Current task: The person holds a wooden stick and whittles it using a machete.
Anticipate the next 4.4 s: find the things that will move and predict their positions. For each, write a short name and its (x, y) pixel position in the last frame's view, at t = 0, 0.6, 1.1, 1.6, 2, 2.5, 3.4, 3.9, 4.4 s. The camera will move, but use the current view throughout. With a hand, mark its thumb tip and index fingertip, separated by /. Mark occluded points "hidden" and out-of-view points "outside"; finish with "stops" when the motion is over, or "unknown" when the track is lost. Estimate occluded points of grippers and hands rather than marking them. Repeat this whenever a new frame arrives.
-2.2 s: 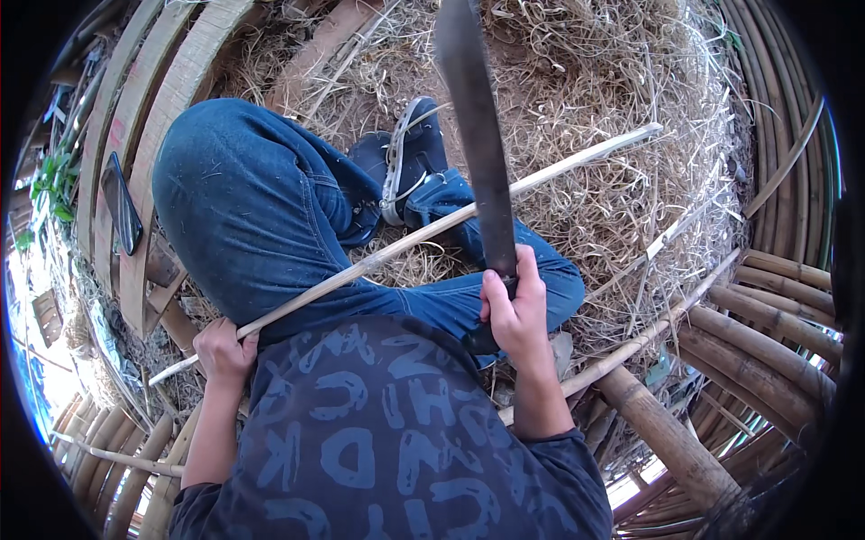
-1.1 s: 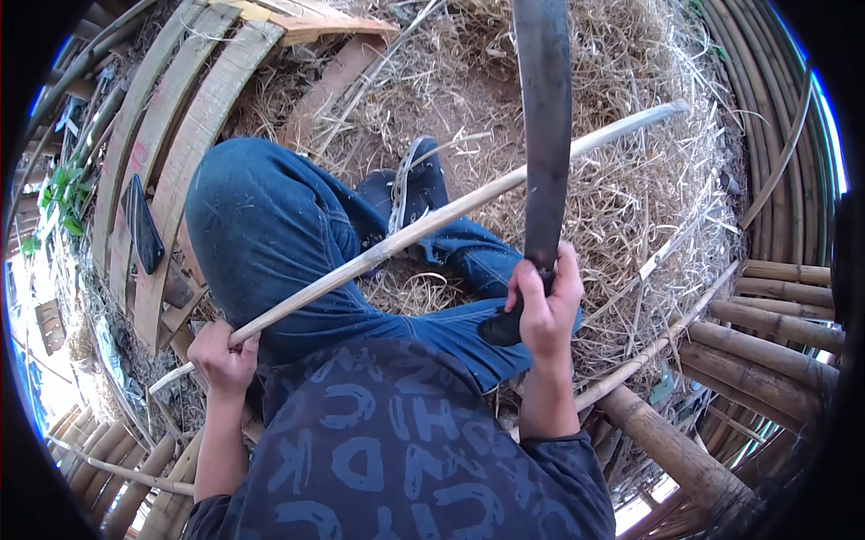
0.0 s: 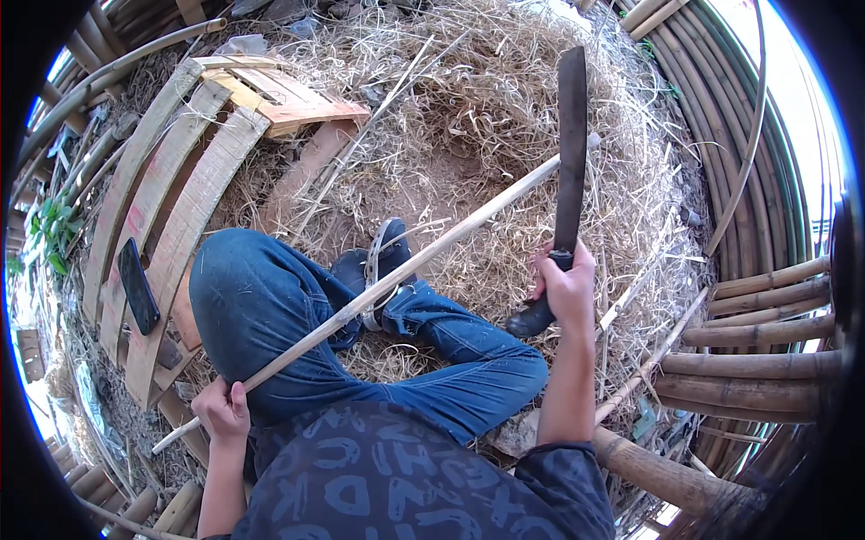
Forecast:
machete with black handle: (569, 200) (563, 197) (561, 198) (554, 207) (584, 213) (580, 217) (519, 226) (496, 240) (493, 242)
long thin wooden stick: (388, 283) (382, 297) (377, 299) (374, 303) (381, 309) (382, 312) (364, 309) stops
right hand: (542, 255)/(549, 249) (556, 260)/(560, 250) (553, 261)/(555, 251) (543, 269)/(549, 247) (550, 271)/(562, 243) (542, 279)/(554, 250) (522, 300)/(534, 265) (499, 313)/(512, 280) (491, 319)/(504, 287)

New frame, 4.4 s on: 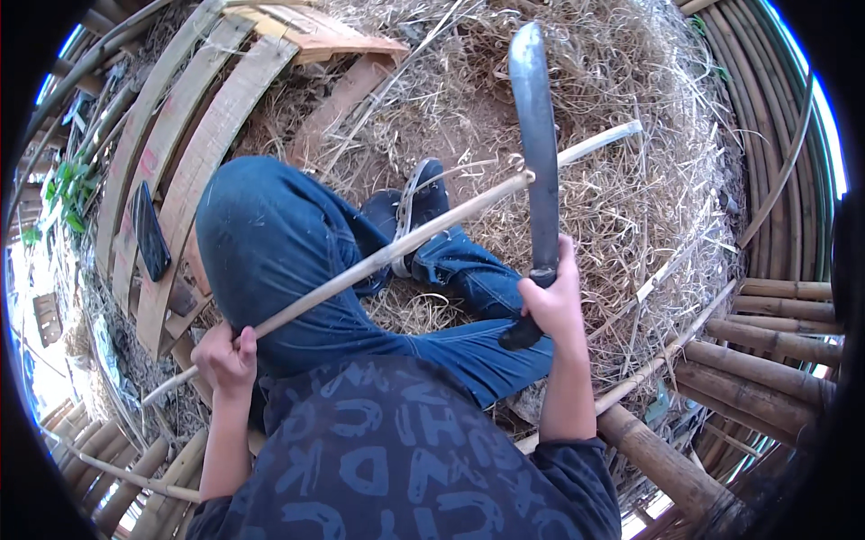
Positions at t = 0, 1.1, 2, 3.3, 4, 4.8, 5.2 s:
machete with black handle: (543, 189) (506, 211) (524, 198) (539, 224) (576, 170) (581, 112) (538, 135)
long thin wooden stick: (392, 252) (384, 251) (405, 239) (403, 247) (407, 229) (402, 225) (408, 228)
left hand: (251, 326)/(235, 340) (252, 326)/(238, 336) (255, 326)/(244, 333) (256, 335)/(243, 335) (258, 342)/(239, 341) (253, 338)/(241, 347) (249, 335)/(236, 347)
right hand: (534, 274)/(550, 240) (496, 296)/(515, 260) (499, 302)/(524, 259) (540, 399)/(570, 306) (578, 242)/(568, 246) (592, 161)/(576, 185) (537, 208)/(530, 228)

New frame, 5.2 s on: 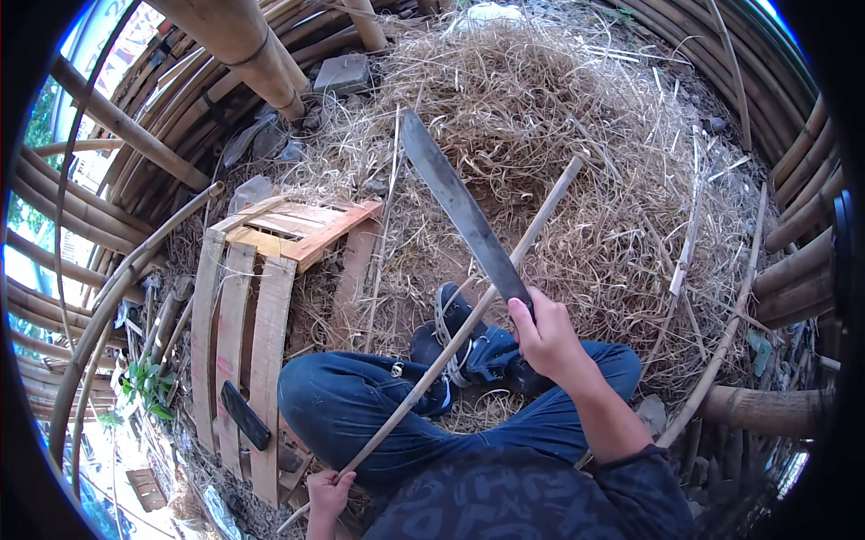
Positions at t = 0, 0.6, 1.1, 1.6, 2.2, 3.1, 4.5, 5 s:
machete with black handle: (485, 246) (488, 265) (486, 272) (473, 260) (392, 350) (508, 260) (581, 234) (549, 249)
long thin wooden stick: (450, 350) (451, 350) (450, 354) (451, 350) (466, 353) (460, 374) (471, 381) (469, 378)
right hand: (511, 302)/(519, 316) (511, 320)/(514, 329) (508, 337)/(508, 347) (511, 322)/(513, 329) (459, 390)/(468, 388) (541, 314)/(540, 326) (580, 292)/(569, 305) (564, 307)/(558, 323)

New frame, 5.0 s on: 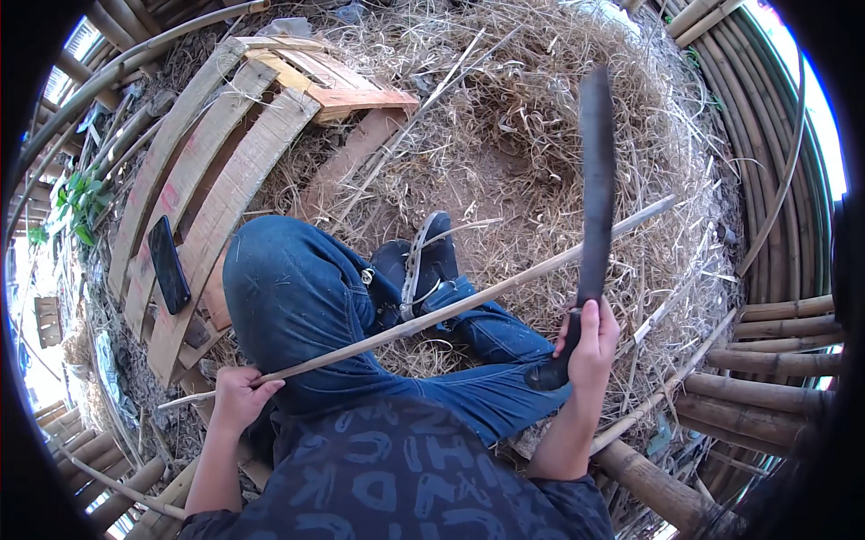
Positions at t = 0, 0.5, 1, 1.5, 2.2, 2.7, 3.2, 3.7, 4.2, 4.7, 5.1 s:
machete with black handle: (596, 240) (501, 243) (466, 253) (461, 256) (505, 242) (459, 264) (413, 273) (559, 233) (413, 234) (378, 235) (390, 238)
long thin wooden stick: (432, 319) (430, 315) (419, 298) (415, 305) (418, 318) (411, 311) (414, 311) (409, 321) (410, 318) (405, 309) (399, 308)
right hand: (582, 300)/(565, 311) (520, 325)/(509, 334) (481, 333)/(483, 337) (474, 335)/(471, 345) (488, 332)/(480, 338) (473, 343)/(469, 351) (452, 357)/(454, 361) (532, 322)/(544, 313) (479, 326)/(495, 300) (451, 313)/(470, 299) (485, 294)/(501, 285)

